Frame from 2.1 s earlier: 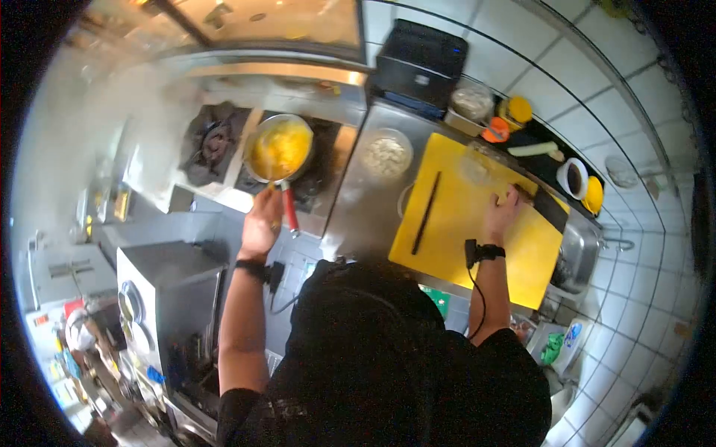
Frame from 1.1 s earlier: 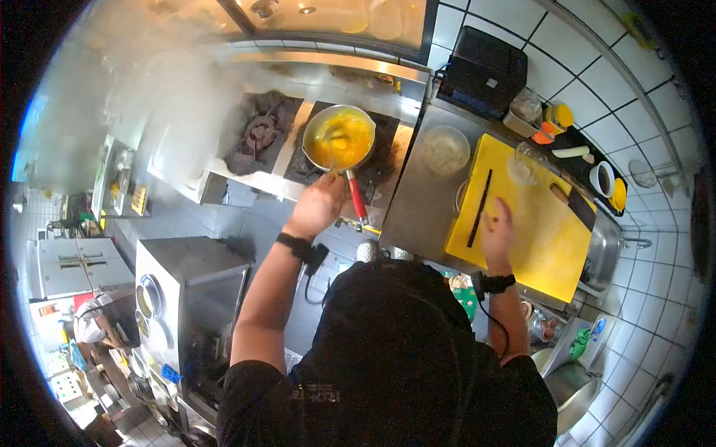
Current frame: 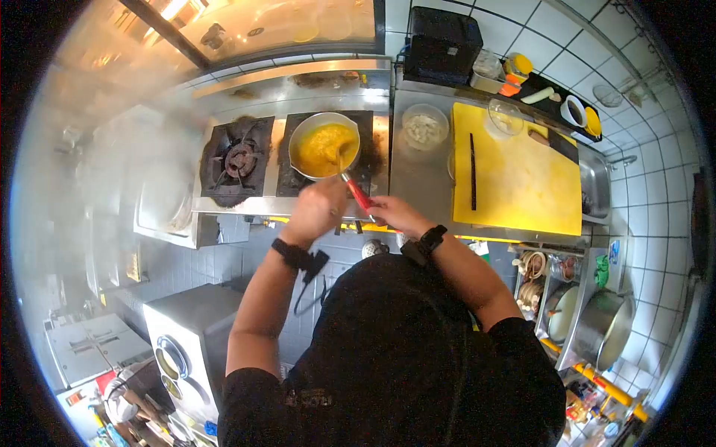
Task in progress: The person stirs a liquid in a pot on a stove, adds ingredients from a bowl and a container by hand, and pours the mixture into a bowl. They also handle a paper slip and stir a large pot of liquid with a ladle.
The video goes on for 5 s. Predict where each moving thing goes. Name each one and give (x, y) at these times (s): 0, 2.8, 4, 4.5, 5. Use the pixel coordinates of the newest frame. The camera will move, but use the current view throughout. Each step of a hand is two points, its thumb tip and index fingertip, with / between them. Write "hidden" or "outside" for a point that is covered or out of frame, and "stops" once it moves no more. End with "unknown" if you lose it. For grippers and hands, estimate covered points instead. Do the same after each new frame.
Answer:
clear glass serving bowl: hidden (515, 194) (559, 192) (528, 188) (555, 179)
wooden soup spoon: hidden (540, 283) (541, 195) (513, 191) (540, 194)
wooden soup spoon: hidden (549, 290) (568, 232) (550, 263) (552, 264)
left hand: (345, 199)/(340, 198) (506, 225)/(522, 207) (557, 230)/(562, 217) (528, 214)/(527, 207) (563, 193)/(555, 184)
right hand: (368, 211)/(365, 210) (538, 305)/(533, 303) (562, 229)/(555, 222) (550, 269)/(547, 268) (550, 268)/(555, 267)

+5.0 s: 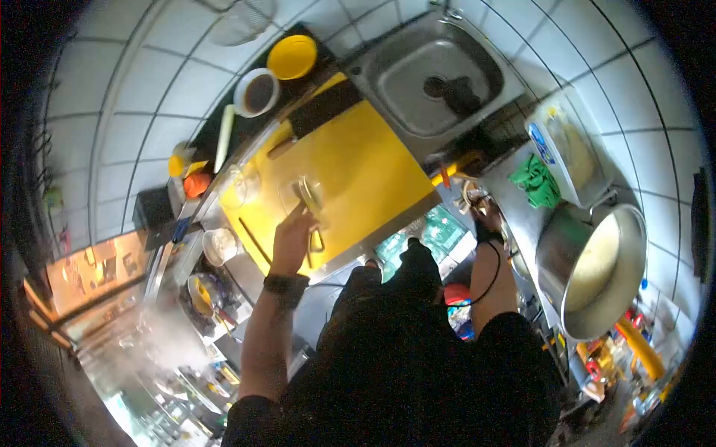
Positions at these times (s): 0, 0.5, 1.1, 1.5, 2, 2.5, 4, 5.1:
clear plastic bowl with pale ingredient: (241, 186) (241, 186) (241, 186) (241, 186) (241, 186) (241, 186) (241, 186) (226, 230)
clear glass serving bowl: (303, 196) (288, 217) (289, 233) (289, 233) (289, 233) (284, 237) (275, 247) (265, 258)
wooden soup spoon: (312, 219) (301, 218) (301, 232) (301, 232) (301, 232) (291, 240) (254, 272) (223, 304)
left hand: (306, 219)/(306, 205) (312, 235)/(309, 234) (274, 281)/(262, 269) (222, 341)/(212, 331) (219, 337)/(212, 333) (222, 327)/(215, 323) (235, 332)/(218, 332) (218, 337)/(211, 333)
right hand: (472, 209)/(483, 199) (473, 216)/(470, 215) (366, 234)/(369, 232) (282, 266)/(287, 264) (235, 278)/(239, 274) (235, 265)/(240, 259) (234, 252)/(240, 243) (240, 218)/(246, 216)

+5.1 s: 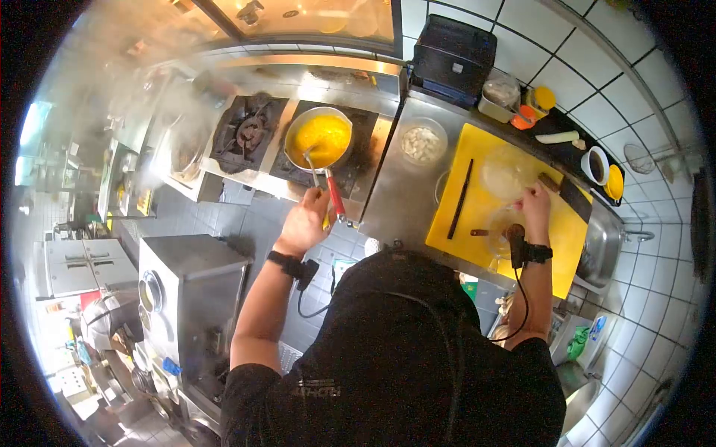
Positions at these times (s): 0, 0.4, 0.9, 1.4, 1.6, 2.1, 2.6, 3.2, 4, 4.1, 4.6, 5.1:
metal ladle with yellow handle: (317, 183) (314, 192) (313, 194) (314, 195) (310, 196) (370, 212) (385, 208) (369, 224) (371, 232) (373, 229) (376, 234) (378, 224)
clear plastic bowl with pale ingredient: (507, 174) (451, 153) (421, 152) (419, 154) (420, 153) (416, 149) (416, 161) (396, 197) (399, 189) stops
left hand: (329, 210)/(329, 197) (321, 234)/(325, 215) (322, 239)/(326, 227) (326, 243)/(327, 235) (321, 242)/(321, 233) (347, 264)/(361, 253) (364, 256)/(379, 245) (351, 267)/(361, 257) (350, 266)/(364, 256) (349, 267)/(364, 255) (355, 267)/(367, 254) (356, 262)/(370, 248)
right hand: (523, 186)/(522, 189) (472, 172)/(474, 177) (444, 170)/(445, 177) (441, 169)/(443, 176) (443, 168)/(444, 175) (437, 166)/(438, 170) (438, 174)/(441, 179) (411, 208)/(410, 212) stops

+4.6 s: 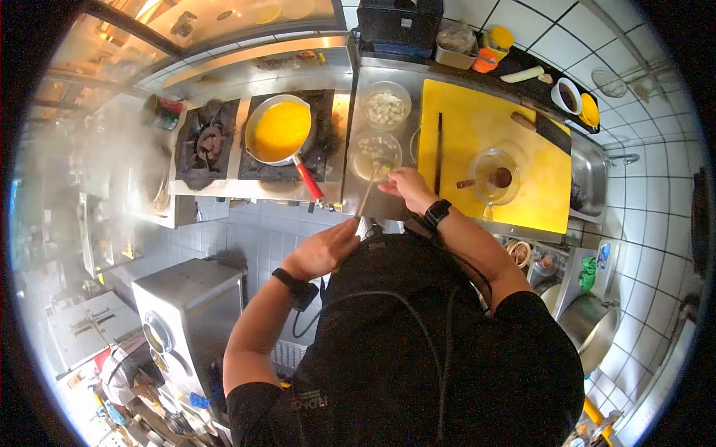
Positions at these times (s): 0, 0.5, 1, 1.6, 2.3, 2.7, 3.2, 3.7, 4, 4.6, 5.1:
metal ladle with yellow handle: (360, 210) (360, 199) (360, 207) (326, 186) (344, 192) (342, 191) (350, 201) (344, 199) (308, 184) (277, 167) (265, 160)
clear plastic bowl with pale ingredient: (375, 155) (375, 156) (375, 157) (373, 156) (374, 156) (373, 156) (374, 156) (374, 156) (374, 157) (421, 132) (479, 119)
left hand: (348, 249)/(357, 232) (347, 243)/(359, 225) (346, 242)/(356, 224) (314, 208)/(318, 200) (336, 215)/(341, 207) (335, 217)/(339, 207) (344, 231)/(352, 217) (338, 226)/(345, 214) (294, 211)/(301, 205) (289, 205)/(290, 186) (261, 176)/(262, 171)
right hand: (390, 171)/(388, 178) (390, 170)/(386, 175) (389, 171)/(385, 176) (391, 170)/(386, 176) (391, 170)/(387, 176) (390, 170)/(387, 175) (390, 170)/(387, 176) (390, 169)/(388, 175) (390, 170)/(387, 175) (444, 145)/(442, 155) (493, 125)/(495, 135)

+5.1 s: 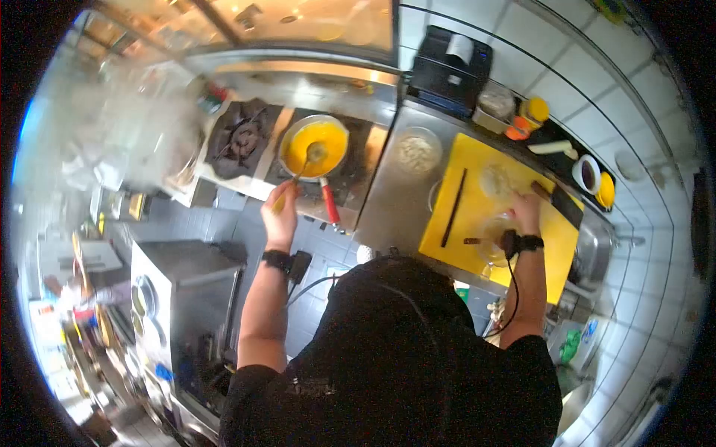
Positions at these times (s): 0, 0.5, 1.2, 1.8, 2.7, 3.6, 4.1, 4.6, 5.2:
metal ladle with yellow handle: (298, 177) (297, 172) (296, 181) (318, 178) (321, 190) stops
white paper order slip: (460, 48) (460, 48) (489, 20) (516, 132) (211, 320) (165, 359) (166, 349) hidden hidden
left hand: (289, 189)/(291, 184) (302, 191)/(300, 182) (293, 195)/(290, 189) (332, 207)/(327, 193) (207, 334)/(207, 321) (282, 414)/(285, 411) (264, 400)/(268, 396) (254, 408)/(257, 406) (234, 373)/(233, 370)
right hand: (512, 190)/(511, 200) (505, 97)/(508, 87) (498, 21)/(495, 4) (535, 136)/(533, 125) (212, 315)/(209, 311) (162, 354)/(163, 355) (159, 345)/(161, 344) (166, 379)/(167, 379) (274, 312)/(284, 309)

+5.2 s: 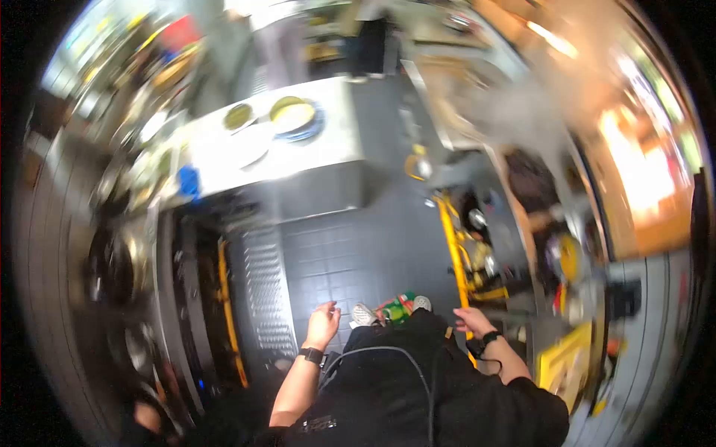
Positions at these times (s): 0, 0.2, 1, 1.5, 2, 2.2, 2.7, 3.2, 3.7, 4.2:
metal ladle with yellow handle: (562, 286) (562, 286) (567, 280) (577, 274) (575, 268) (577, 269) (578, 277) (578, 282) (576, 283) (582, 274)
left hand: (338, 311)/(334, 305) (388, 311)/(386, 304) (556, 304)/(564, 302) (582, 283)/(584, 279) (578, 279)/(581, 277) (578, 285)/(583, 282) (577, 295)/(583, 289) (575, 302)/(575, 297) (578, 301)/(579, 297) (584, 294)/(585, 292)
right hand: (455, 310)/(455, 314) (470, 339)/(466, 340) (547, 370)/(541, 368) (542, 366)/(536, 364) (551, 358)/(544, 357) (551, 363)/(545, 361) (553, 365)/(548, 363) (550, 365)/(552, 360) (559, 359)/(553, 357) (557, 364)/(550, 363)

